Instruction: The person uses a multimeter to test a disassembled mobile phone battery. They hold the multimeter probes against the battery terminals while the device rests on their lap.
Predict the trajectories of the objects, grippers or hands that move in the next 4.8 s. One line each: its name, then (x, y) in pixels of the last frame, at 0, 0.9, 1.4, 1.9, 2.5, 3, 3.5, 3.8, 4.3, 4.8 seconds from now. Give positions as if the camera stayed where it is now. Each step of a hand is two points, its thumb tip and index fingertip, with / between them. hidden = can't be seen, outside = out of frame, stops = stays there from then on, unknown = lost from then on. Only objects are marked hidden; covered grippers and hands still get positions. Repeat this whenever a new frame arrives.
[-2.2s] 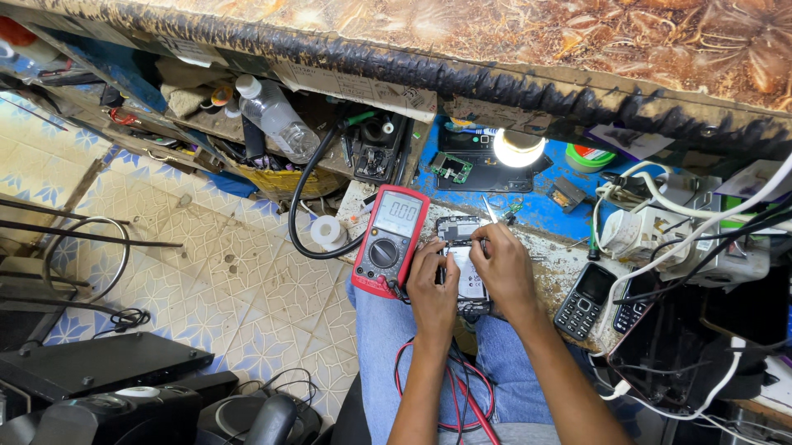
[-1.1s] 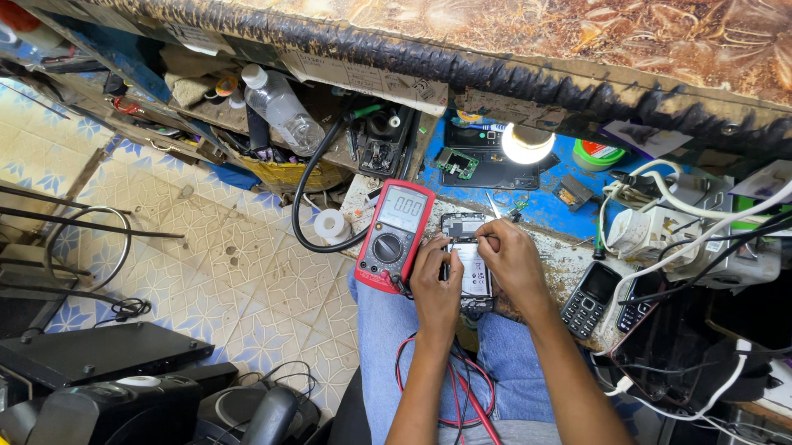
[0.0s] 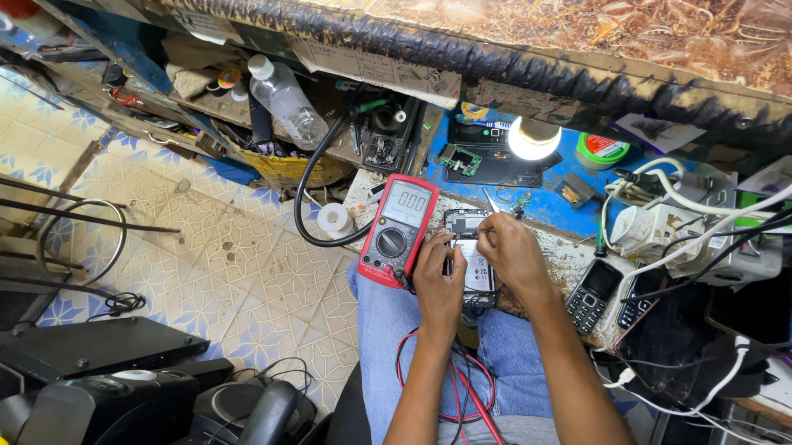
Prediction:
left hand: (456, 247)/(454, 263) (455, 248)/(453, 262) (455, 247)/(453, 262) (456, 246)/(453, 262) (455, 246)/(453, 262) (455, 246)/(453, 261) (455, 246)/(453, 261) (456, 245)/(454, 261) (456, 245)/(454, 260) (456, 246)/(459, 244)

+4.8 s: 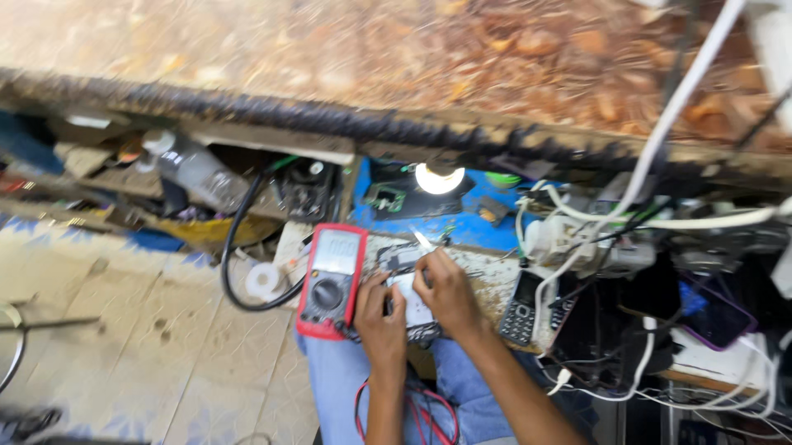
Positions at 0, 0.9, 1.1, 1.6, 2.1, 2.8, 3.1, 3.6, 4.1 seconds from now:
left hand: (389, 287)/(391, 284) (395, 286)/(396, 286) (395, 286)/(396, 289) (392, 284)/(393, 299) stops

